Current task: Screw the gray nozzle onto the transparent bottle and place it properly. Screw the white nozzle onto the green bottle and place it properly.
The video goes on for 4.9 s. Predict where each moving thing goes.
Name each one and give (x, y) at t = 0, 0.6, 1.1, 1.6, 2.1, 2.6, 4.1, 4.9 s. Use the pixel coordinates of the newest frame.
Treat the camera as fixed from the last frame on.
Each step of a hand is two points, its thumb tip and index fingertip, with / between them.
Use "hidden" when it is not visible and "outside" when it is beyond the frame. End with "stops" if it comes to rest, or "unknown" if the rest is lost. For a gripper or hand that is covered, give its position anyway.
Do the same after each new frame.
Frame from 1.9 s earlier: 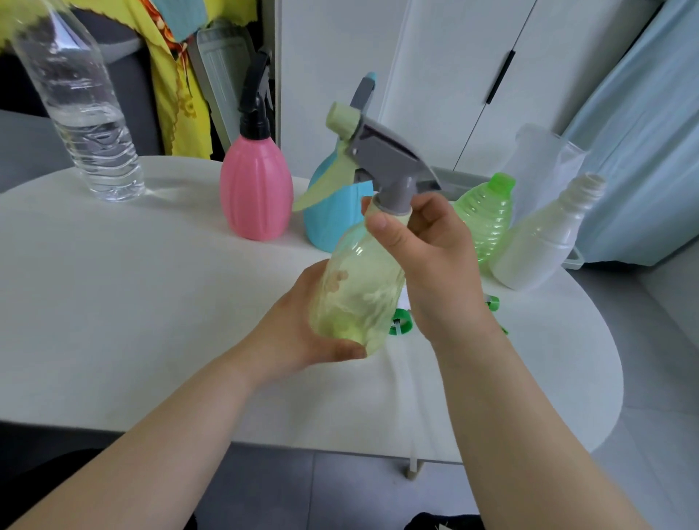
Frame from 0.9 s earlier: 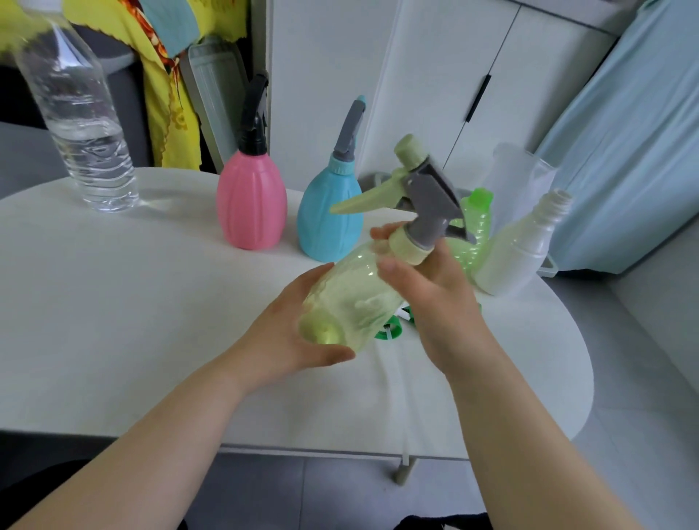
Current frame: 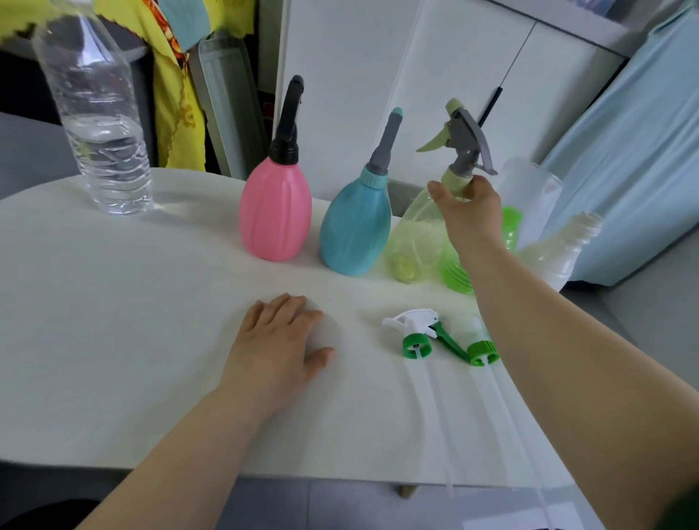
transparent yellowish bottle: (421, 235) (435, 223) stops
green ribbed bottle: (459, 270) (459, 270) (459, 270) (459, 270) (459, 270) (459, 270) (407, 315) (406, 327)
white nozzle with dark green trigger: (417, 328) (417, 328) (417, 328) (431, 312) (597, 302) (624, 304) (671, 310) (664, 262)
left hand: (332, 335)/(323, 293) (335, 336)/(324, 292) (332, 337)/(323, 295) (324, 342)/(317, 307) (405, 334)/(408, 315) (525, 233)/(514, 186) (475, 360)/(470, 277) (448, 371)/(446, 303)
right hand: (434, 177)/(447, 183) (458, 208)/(474, 201) (385, 339)/(412, 317) (422, 315)/(428, 306) (591, 312)/(591, 306) (619, 318)/(612, 309) (662, 308)/(654, 298) (632, 277)/(638, 270)

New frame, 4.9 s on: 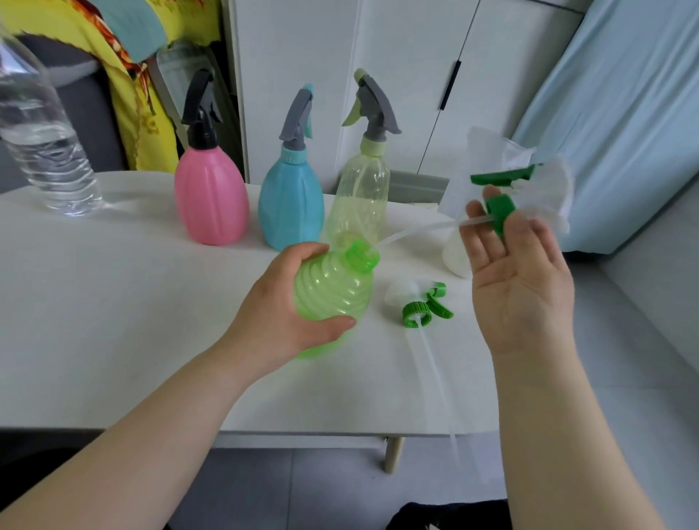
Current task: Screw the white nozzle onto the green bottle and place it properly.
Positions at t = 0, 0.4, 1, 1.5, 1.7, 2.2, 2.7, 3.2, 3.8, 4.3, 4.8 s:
green ribbed bottle: (333, 293) (315, 293) (322, 296) (328, 288) (325, 289) (323, 288) (323, 288) (324, 288) (339, 298) (350, 287) (337, 287)
white nozzle with dark green trigger: (535, 195) (356, 191) (348, 205) (359, 204) (361, 205) (361, 207) (362, 208) (360, 208) (409, 230) (449, 225) (421, 226)
left hand: (354, 325)/(336, 258) (340, 323)/(317, 250) (345, 318)/(324, 251) (344, 311)/(333, 239) (342, 313)/(334, 239) (340, 312)/(332, 242) (339, 311)/(331, 241) (338, 311)/(330, 239) (355, 351)/(342, 262) (356, 350)/(343, 242) (357, 352)/(320, 246)
right hand: (505, 212)/(508, 204) (341, 243)/(338, 212) (302, 247)/(317, 220) (336, 250)/(346, 228) (314, 245)/(335, 227) (318, 247)/(337, 235) (320, 248)/(338, 225) (321, 249)/(335, 222) (342, 245)/(345, 250) (379, 230)/(369, 236) (354, 238)/(367, 229)

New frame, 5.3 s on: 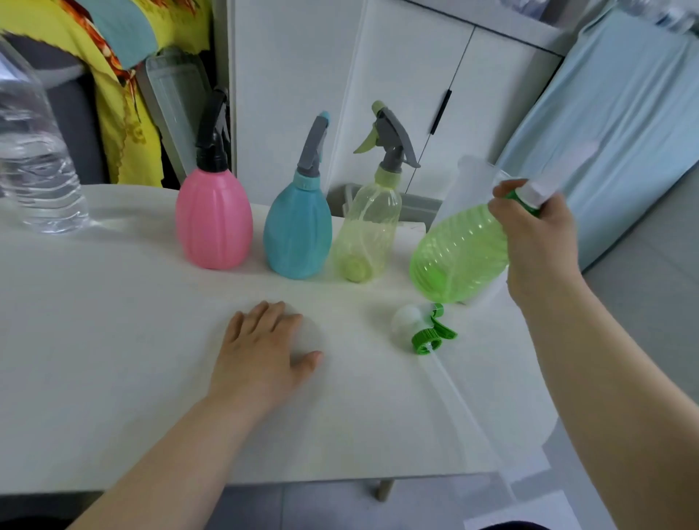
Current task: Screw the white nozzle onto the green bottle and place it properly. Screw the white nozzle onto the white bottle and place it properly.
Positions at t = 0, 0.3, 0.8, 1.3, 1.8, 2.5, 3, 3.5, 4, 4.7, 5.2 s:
green ribbed bottle: (461, 254) (427, 248) (420, 255) (426, 248) stops
white nozzle with dark green trigger: (552, 177) (474, 171) (460, 182) stops
white plastic bottle: (483, 261) (483, 261) (483, 261) (483, 261) (483, 261) (483, 261) (483, 261) (580, 276) (545, 326) (502, 347) (472, 320)
translucent white nozzle with green tip: (421, 327) (421, 327) (421, 327) (421, 327) (421, 327) (638, 290) (662, 325) (678, 329) (685, 318) outside outside
left hand: (319, 340)/(299, 297) (319, 341)/(301, 298) (321, 340)/(303, 298) (320, 337)/(302, 295) (318, 336)/(303, 298) (409, 345)/(415, 320) (526, 259)/(489, 207) (523, 282)/(491, 233) (474, 355)/(485, 288) (442, 376)/(456, 309) (429, 367)/(431, 296)
right hand: (490, 202)/(501, 187) (438, 200)/(440, 185) (429, 212)/(432, 200) (438, 237)/(453, 228) (398, 336)/(433, 310) (608, 308)/(596, 304) (631, 333)/(624, 329) (652, 330)/(636, 325) (659, 309)/(640, 299) (600, 241)/(617, 238) outside

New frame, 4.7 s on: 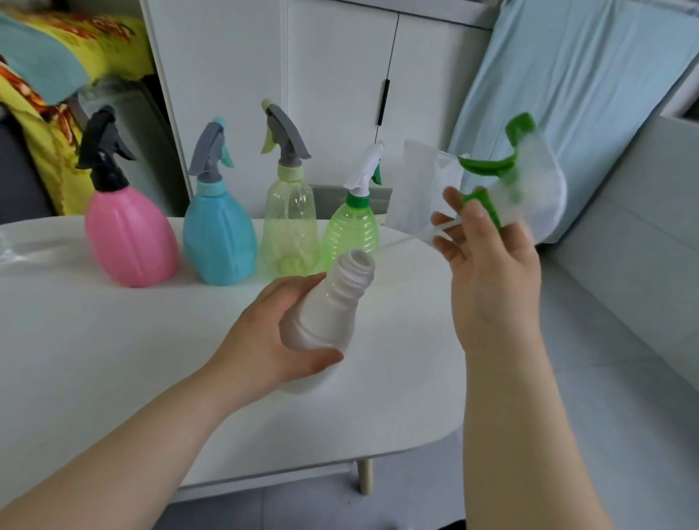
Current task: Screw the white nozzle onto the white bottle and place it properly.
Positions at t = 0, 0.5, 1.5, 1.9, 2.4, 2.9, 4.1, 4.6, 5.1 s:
white plastic bottle: (324, 319) (306, 303) (278, 318) (278, 319) (280, 318) (283, 330) stops
translucent white nozzle with green tip: (524, 180) (593, 162) (278, 202) (279, 204) (287, 204) (277, 203) (282, 211) (286, 216) (287, 211)
left hand: (345, 359)/(337, 290) (327, 352)/(312, 281) (307, 355)/(286, 289) (310, 351)/(281, 282) (314, 355)/(284, 283) (301, 382)/(277, 304) (306, 381)/(276, 303) stops
right hand: (463, 203)/(465, 197) (560, 173)/(542, 168) (260, 265)/(261, 230) (250, 262)/(255, 239) (259, 264)/(266, 262) (259, 271)/(257, 262) (255, 264)/(278, 243) (257, 279)/(298, 248) (259, 267)/(298, 251)

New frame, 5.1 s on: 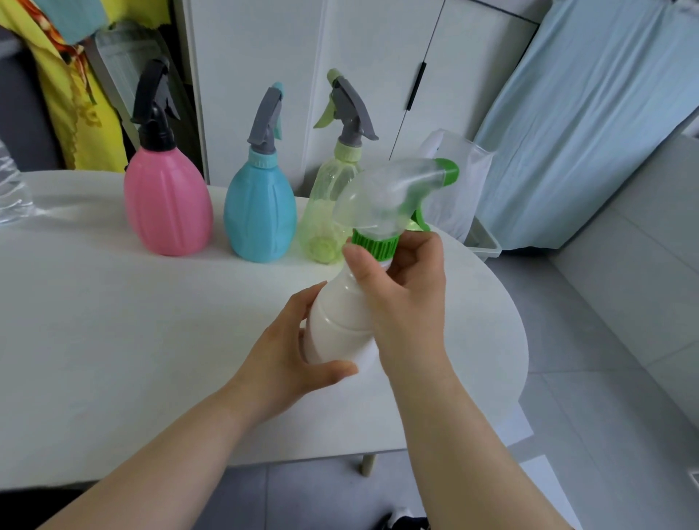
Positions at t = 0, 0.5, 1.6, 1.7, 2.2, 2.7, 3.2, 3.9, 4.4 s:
white plastic bottle: (342, 318) (343, 318) (349, 319) (345, 320) (343, 315) (339, 319) (344, 322) (410, 289) (460, 252)
translucent white nozzle with green tip: (391, 199) (393, 201) (406, 208) (408, 208) (398, 202) (407, 207) (438, 221) (512, 199) (515, 166)
left hand: (359, 368)/(337, 291) (357, 370)/(336, 291) (362, 374)/(341, 291) (361, 374)/(343, 290) (360, 370)/(337, 287) (364, 371)/(339, 287) (361, 382)/(340, 302) (344, 346)/(321, 278) (339, 332)/(323, 290)
right hand: (335, 252)/(381, 239) (341, 251)/(378, 237) (359, 253)/(358, 231) (344, 248)/(358, 238) (352, 253)/(366, 224) (333, 237)/(355, 225) (364, 244)/(372, 237) (411, 256)/(434, 234) (462, 214)/(471, 203)

